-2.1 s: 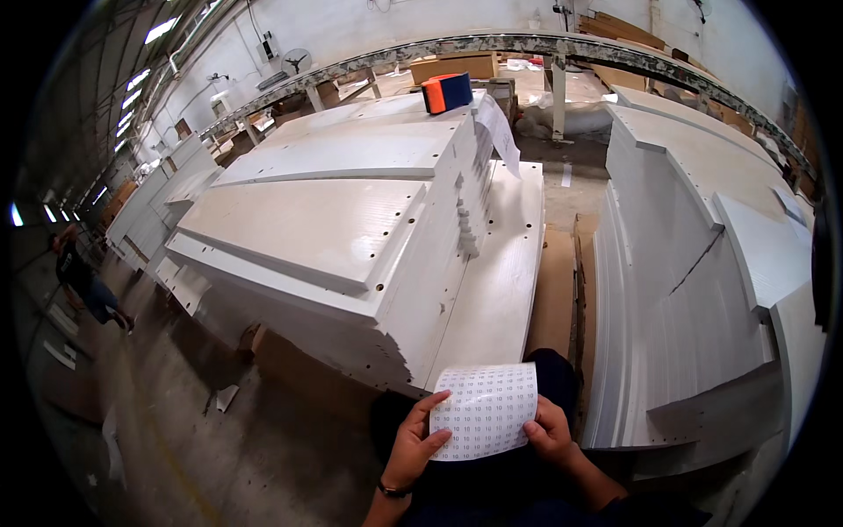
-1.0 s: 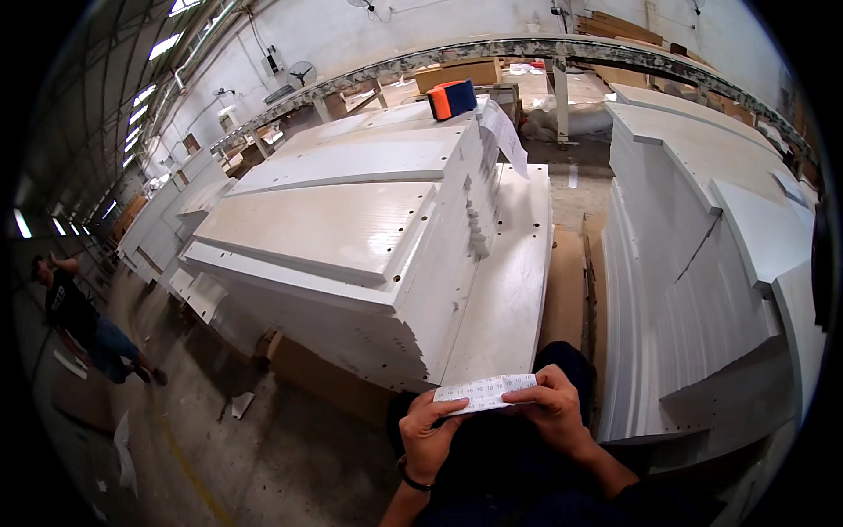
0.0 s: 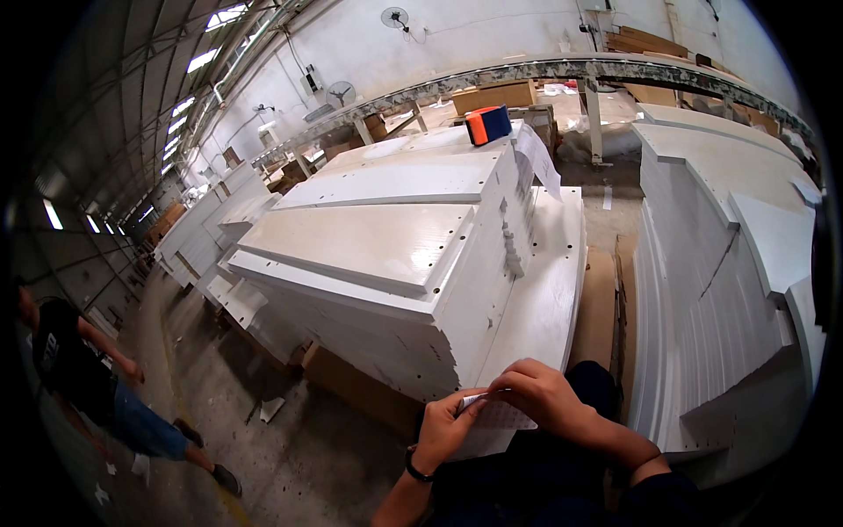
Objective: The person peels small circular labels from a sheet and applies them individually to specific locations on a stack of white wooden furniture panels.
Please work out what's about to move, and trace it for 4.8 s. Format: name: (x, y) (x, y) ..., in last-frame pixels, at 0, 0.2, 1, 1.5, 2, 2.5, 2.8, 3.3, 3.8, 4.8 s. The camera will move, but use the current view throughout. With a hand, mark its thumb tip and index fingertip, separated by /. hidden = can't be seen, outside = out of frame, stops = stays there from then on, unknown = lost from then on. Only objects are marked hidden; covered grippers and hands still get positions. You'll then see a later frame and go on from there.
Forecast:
white sheet of round number labels: (493, 422) (493, 419) (497, 414) (461, 394) (462, 354) (464, 355) (464, 352) (465, 358) (464, 343) (451, 336)
short strip of round labels: hidden hidden hidden (524, 317) (446, 262) (455, 273) (480, 243) hidden hidden hidden
left hand: (483, 401)/(485, 391) (482, 399)/(484, 390) (463, 365)/(481, 365) (416, 347)/(424, 355) (426, 311)/(424, 322) (426, 313)/(426, 323) (427, 312)/(426, 322) (430, 314)/(429, 324) (429, 308)/(432, 315) (432, 327)/(432, 332)
right hand: (501, 397)/(498, 387) (497, 397)/(496, 388) (508, 381)/(500, 370) (533, 308)/(521, 303) (447, 262)/(452, 256) (458, 278)/(461, 265) (481, 245)/(492, 241) (482, 261)/(489, 257) (630, 346)/(629, 345) (606, 478)/(598, 487)

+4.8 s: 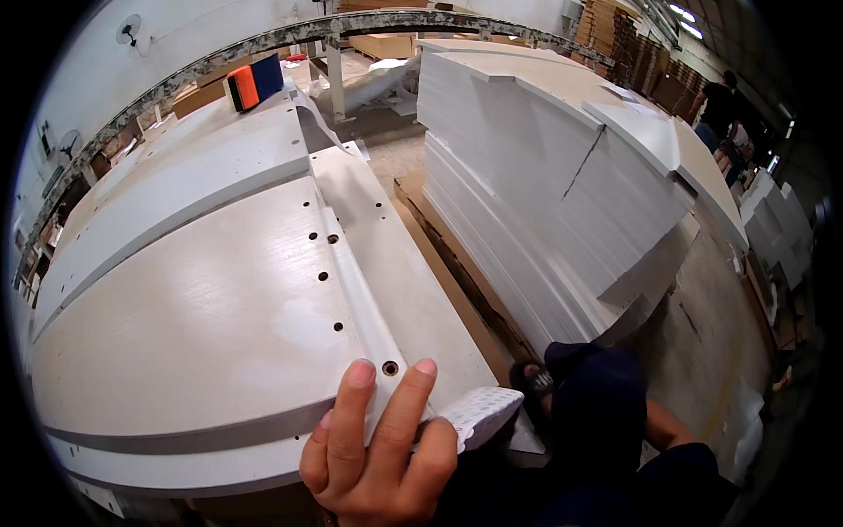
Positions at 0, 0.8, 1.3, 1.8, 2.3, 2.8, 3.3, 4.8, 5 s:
white sheet of round number labels: (477, 415) (483, 405) (446, 280) (394, 182) (392, 200) (394, 188) (416, 198) (397, 46) (412, 52)
left hand: (425, 428)/(432, 432) (437, 465)/(403, 464) (397, 195)/(377, 191) (386, 128)/(365, 132) (393, 165)/(391, 163) (403, 144)/(386, 131) (416, 156)/(401, 151) (370, 36)/(369, 14) (393, 40)/(386, 21)
right hand: (566, 384)/(564, 395) (505, 315)/(501, 331) (448, 231)/(414, 217) (412, 196)/(401, 178) (403, 176)/(407, 145) (410, 157)/(419, 138) (432, 187)/(449, 175) (390, 335)/(379, 292) (393, 347)/(384, 305)

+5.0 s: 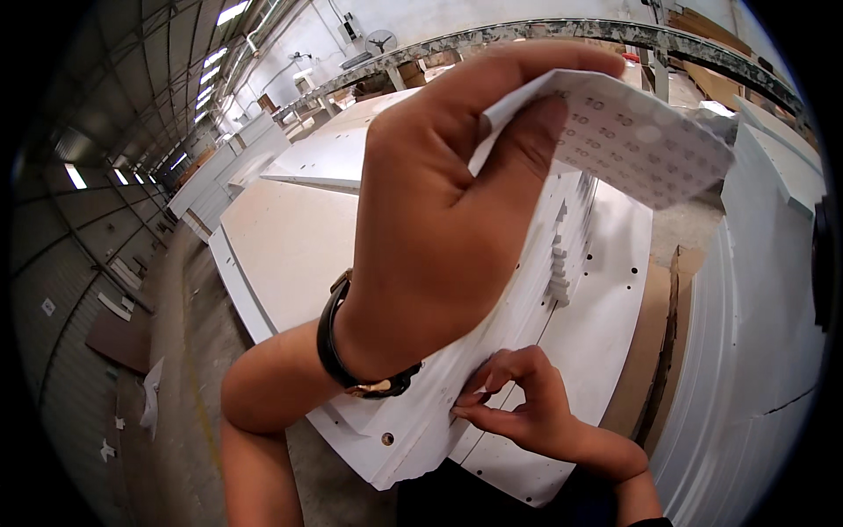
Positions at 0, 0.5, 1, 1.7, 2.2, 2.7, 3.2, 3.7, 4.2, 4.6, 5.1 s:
white sheet of round number labels: (619, 132) (644, 161) (651, 175) (653, 193) (657, 201) (660, 201) (659, 194) (669, 209) (665, 202) (667, 211) (659, 205)
left hand: (574, 106)/(590, 64) (609, 140)/(630, 91) (633, 165)/(652, 111) (646, 172)/(664, 118) (648, 174)/(665, 120) (623, 167)/(644, 112) (621, 168)/(649, 112) (624, 163)/(644, 105) (611, 167)/(629, 97) (622, 179)/(639, 109) (598, 167)/(627, 106)
right hand: (462, 414)/(492, 381) (464, 420)/(471, 406) (476, 421)/(479, 407) (481, 405)/(480, 394) (464, 422)/(460, 411) (472, 414)/(462, 398) (476, 414)/(465, 399) (475, 410)/(476, 403) (479, 404)/(481, 397) (469, 425)/(474, 421) (458, 414)/(468, 395)

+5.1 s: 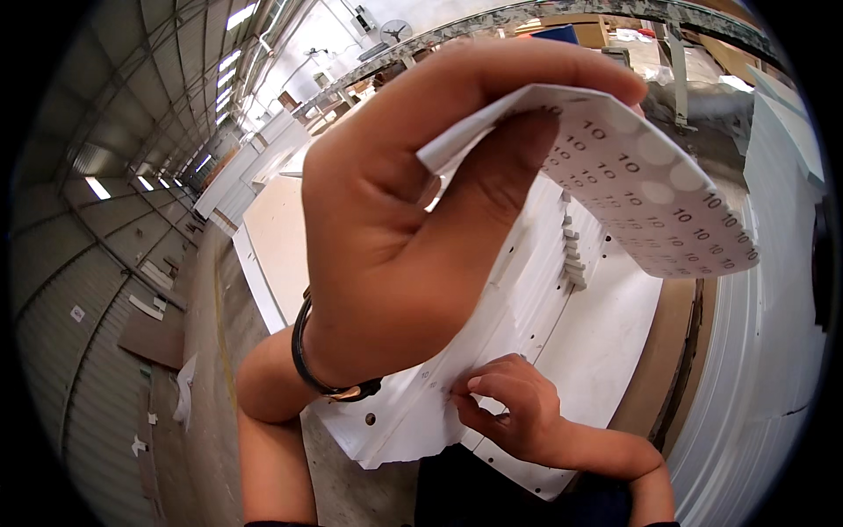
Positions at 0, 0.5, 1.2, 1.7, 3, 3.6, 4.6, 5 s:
white sheet of round number labels: (626, 178) (629, 182) (649, 199) hidden hidden hidden (657, 232) (644, 222)
left hand: (535, 140)/(576, 65) (543, 121)/(572, 35) (556, 160)/(597, 75) unknown
right hand: (458, 402)/(464, 384) (462, 396)/(478, 394) (463, 403)/(469, 401) (468, 398)/(494, 406) (470, 405)/(477, 407) (462, 405)/(461, 397) (467, 403)/(461, 392) (464, 405)/(464, 400)

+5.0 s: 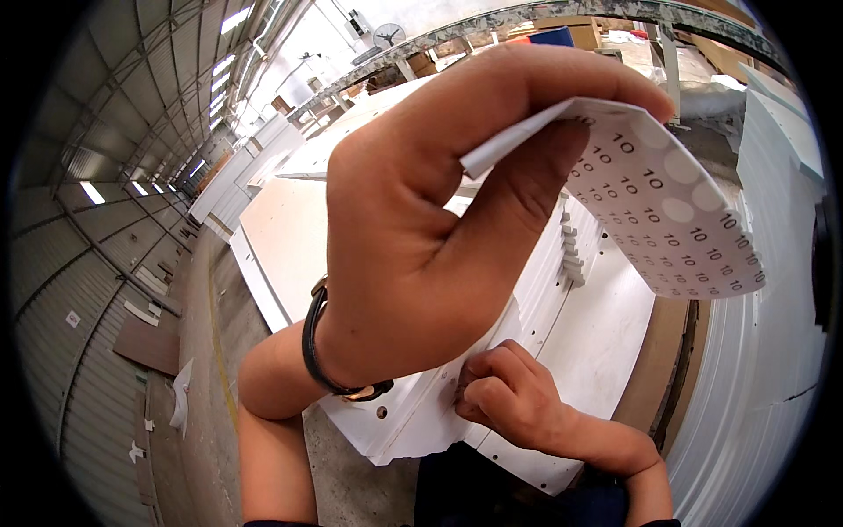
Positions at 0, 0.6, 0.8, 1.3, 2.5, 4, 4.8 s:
white sheet of round number labels: (648, 195) (657, 202) (649, 243) (549, 361) (465, 151) (382, 124) (399, 154)
small round white label: hidden hidden (543, 337) (631, 336) (613, 342) hidden (620, 345)
left hand: (624, 144)/(666, 76) (574, 150)/(626, 88) (571, 164)/(623, 100) (562, 242)/(585, 243) (583, 337)/(590, 331) (570, 295)/(597, 278) (601, 312)/(622, 255)
right hand: (470, 399)/(470, 393) (495, 361)/(510, 351) (537, 346)/(554, 330) (620, 329)/(624, 322) (593, 339)/(647, 358) (591, 290)/(620, 282) (598, 352)/(643, 362)

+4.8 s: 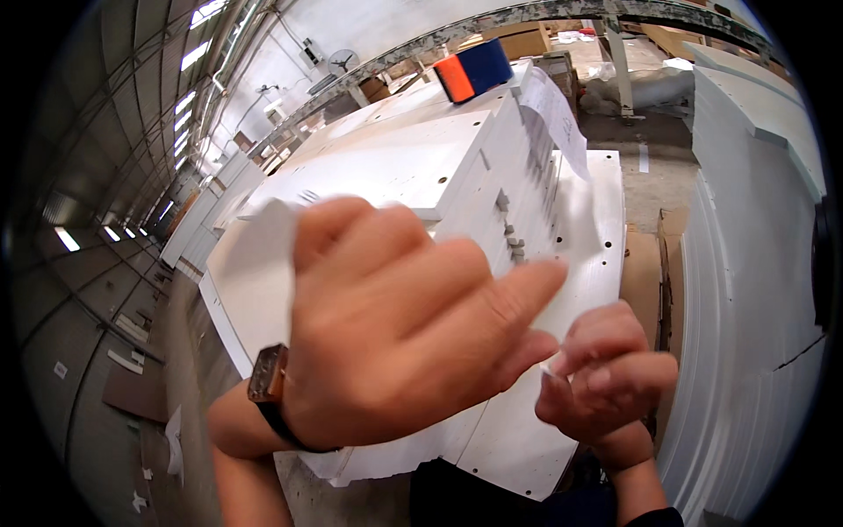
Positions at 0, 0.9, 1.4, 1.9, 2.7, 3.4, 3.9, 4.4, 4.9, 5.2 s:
white sheet of round number labels: (277, 224) (560, 309) (548, 324) (532, 322) (528, 311) (473, 239) (506, 323) (488, 288) (494, 277) (520, 263)
left hand: (508, 343)/(515, 286) (505, 307)/(530, 236) (505, 331)/(525, 298) (503, 350)/(537, 326) (510, 315)/(522, 280) (442, 235)/(454, 184) (472, 244)/(500, 206) (481, 273)/(514, 233) (485, 280)/(511, 238) (460, 262)/(475, 229)
right hand: (526, 376)/(574, 383) (435, 414)/(453, 405) (613, 419)/(636, 408) (604, 334)/(624, 320) (589, 312)/(601, 305) (453, 419)/(451, 408) (458, 385)/(473, 375) (458, 392)/(471, 384) (447, 425)/(451, 415) (459, 421)/(452, 408)

